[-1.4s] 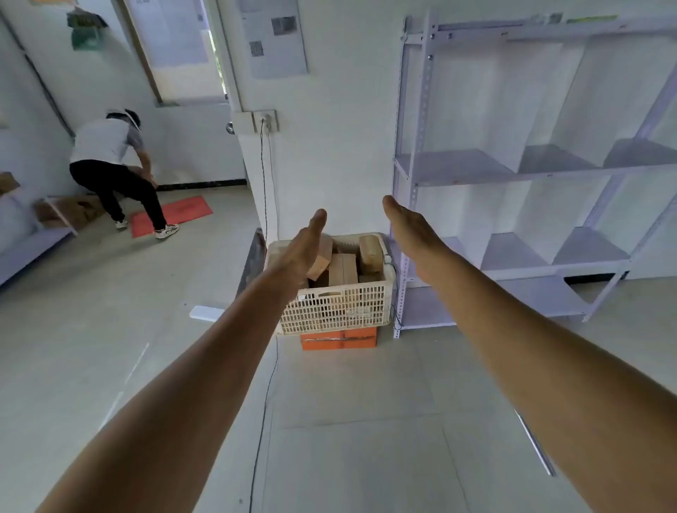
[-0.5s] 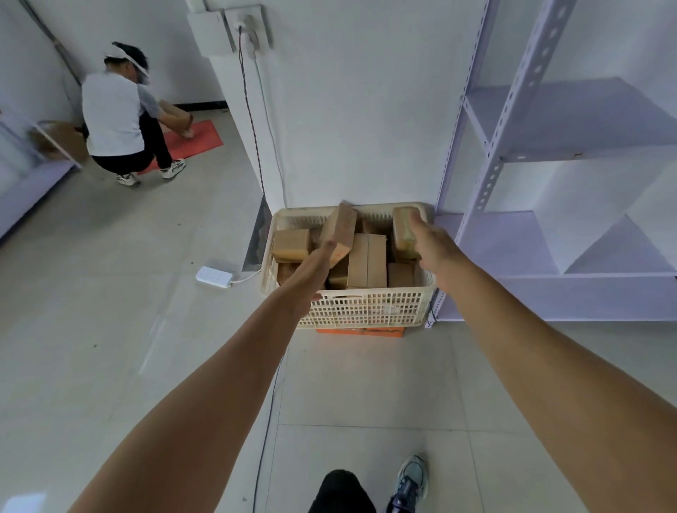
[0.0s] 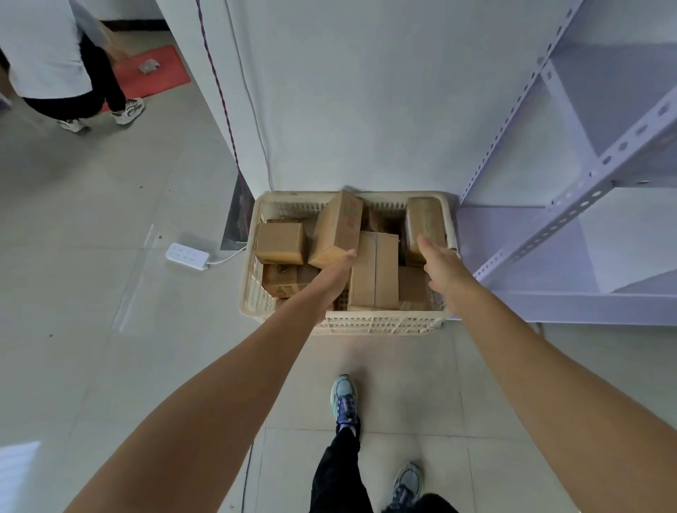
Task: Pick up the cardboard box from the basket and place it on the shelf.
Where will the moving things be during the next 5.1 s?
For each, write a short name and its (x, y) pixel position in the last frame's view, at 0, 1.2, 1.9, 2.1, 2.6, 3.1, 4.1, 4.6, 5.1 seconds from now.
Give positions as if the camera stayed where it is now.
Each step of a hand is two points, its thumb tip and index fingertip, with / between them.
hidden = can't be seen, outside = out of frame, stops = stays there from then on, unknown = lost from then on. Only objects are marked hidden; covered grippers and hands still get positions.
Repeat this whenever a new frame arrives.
tall cardboard box labeled 7786: (374, 271) (382, 268) (399, 206) (404, 157) (423, 84) (422, 105) (422, 78) (435, 97) (577, 183)
left hand: (354, 249)/(338, 264) (374, 248)/(364, 268) (357, 179)/(376, 204) (345, 119)/(365, 156) (328, 59)/(380, 91) (332, 52)/(372, 85) (340, 45)/(371, 61) (361, 50)/(391, 58) (493, 135)/(530, 124)
right hand: (421, 233)/(423, 237) (406, 242)/(405, 263) (455, 168)/(434, 192) (475, 129)/(444, 147) (514, 68)/(454, 96) (525, 70)/(465, 88) (525, 34)/(464, 60) (552, 50)/(476, 68) outside/(600, 131)

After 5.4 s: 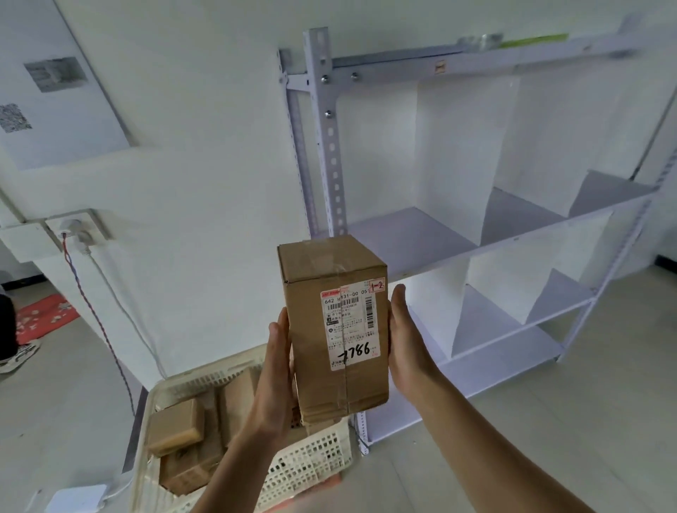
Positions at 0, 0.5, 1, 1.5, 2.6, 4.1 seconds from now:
tall cardboard box labeled 7786: (335, 330) (489, 309) (561, 238) (557, 193) (517, 163) (521, 150)
left hand: (279, 320)/(310, 303) (450, 284)/(459, 267) (520, 220)/(551, 209) (530, 179)/(547, 170) (537, 161)/(513, 151) (513, 128)/(524, 140)
right hand: (398, 292)/(353, 300) (571, 280)/(515, 279) (636, 214)/(586, 216) (618, 167)/(576, 173) (541, 167)/(530, 163) (546, 120)/(536, 137)

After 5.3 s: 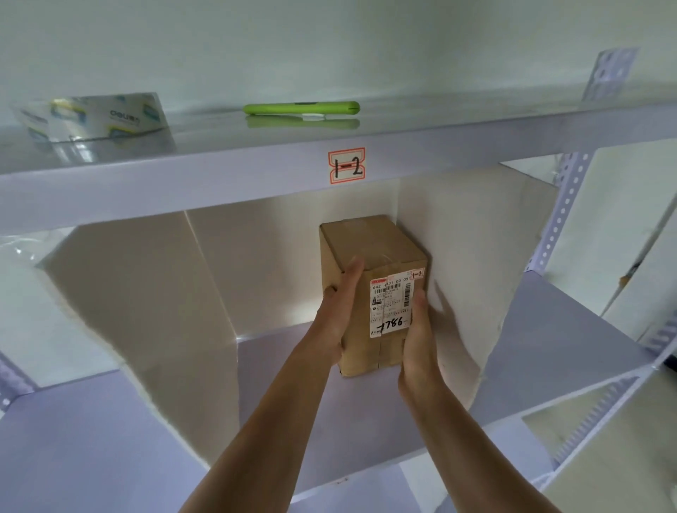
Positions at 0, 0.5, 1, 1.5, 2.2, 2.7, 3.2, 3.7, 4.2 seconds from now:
left hand: (367, 251)/(359, 280) (331, 318)/(326, 325) outside unknown
right hand: (415, 288)/(396, 290) (416, 331)/(403, 315) outside/(261, 508) outside outside outside outside outside outside

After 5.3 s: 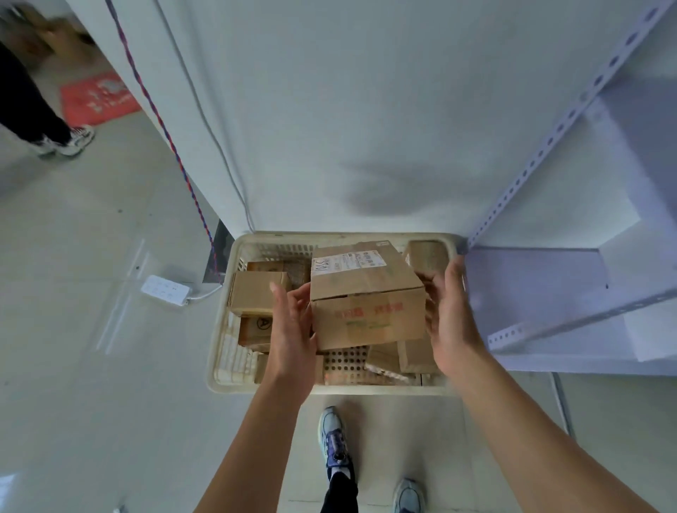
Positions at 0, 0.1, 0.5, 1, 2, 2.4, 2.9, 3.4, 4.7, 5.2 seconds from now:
cardboard box with red and green print: (366, 294) (375, 297) (428, 300) (462, 336) outside outside (617, 317) (593, 299) (583, 229) (575, 215)
left hand: (276, 283)/(324, 283) (281, 287)/(331, 287) (326, 343)/(379, 299) (343, 483)/(436, 373) outside outside outside/(662, 325) (638, 313)/(621, 302) (615, 270)/(604, 252) (587, 257)/(577, 232)
right hand: (456, 259)/(404, 274) (483, 263)/(422, 279) outside/(526, 272) outside outside outside outside outside/(666, 306) (645, 264)/(636, 248) (611, 251)/(629, 238)

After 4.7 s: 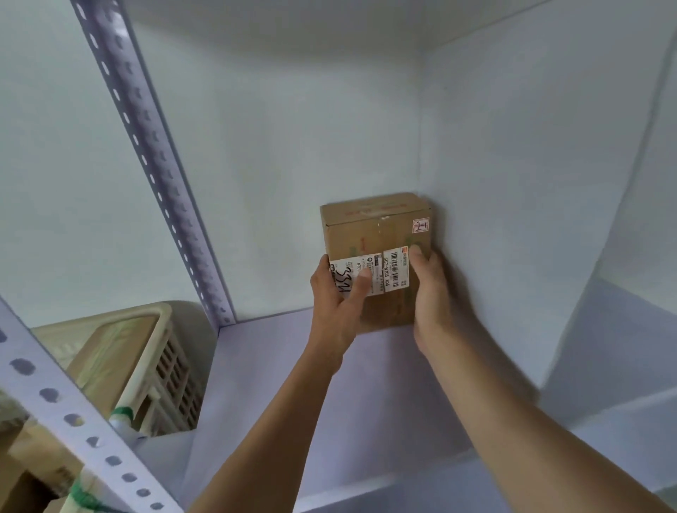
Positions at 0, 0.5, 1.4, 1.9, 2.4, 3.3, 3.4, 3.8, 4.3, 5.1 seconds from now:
cardboard box with red and green print: (378, 262) (378, 257) (375, 260) (375, 259) (382, 260) (384, 278) stops
left hand: (370, 266)/(354, 251) (363, 278)/(333, 248) (340, 202)/(325, 231) (348, 205)/(333, 231) (330, 187)/(326, 229) unknown
right hand: (408, 247)/(404, 242) (391, 261)/(402, 239) (400, 185)/(383, 226) (399, 193)/(386, 229) (416, 173)/(390, 217) unknown

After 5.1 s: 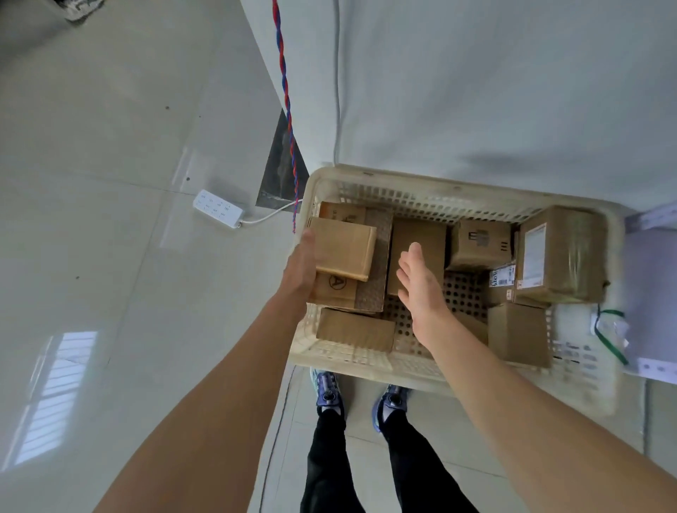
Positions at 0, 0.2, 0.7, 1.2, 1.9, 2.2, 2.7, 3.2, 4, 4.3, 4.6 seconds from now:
small cardboard box: (342, 249) (341, 248) (352, 251) (395, 221) (461, 156) (480, 157) (581, 169) outside hidden hidden hidden
left hand: (306, 226)/(319, 239) (306, 214)/(306, 232) (307, 218)/(316, 234) (318, 181)/(358, 198) (348, 100)/(405, 112) (384, 54)/(444, 64) outside/(572, 34) unknown
right hand: (412, 246)/(404, 254) (398, 228)/(390, 240) (399, 216)/(393, 239) (496, 197)/(437, 212) outside/(565, 162) outside/(660, 88) outside/(665, 190) unknown

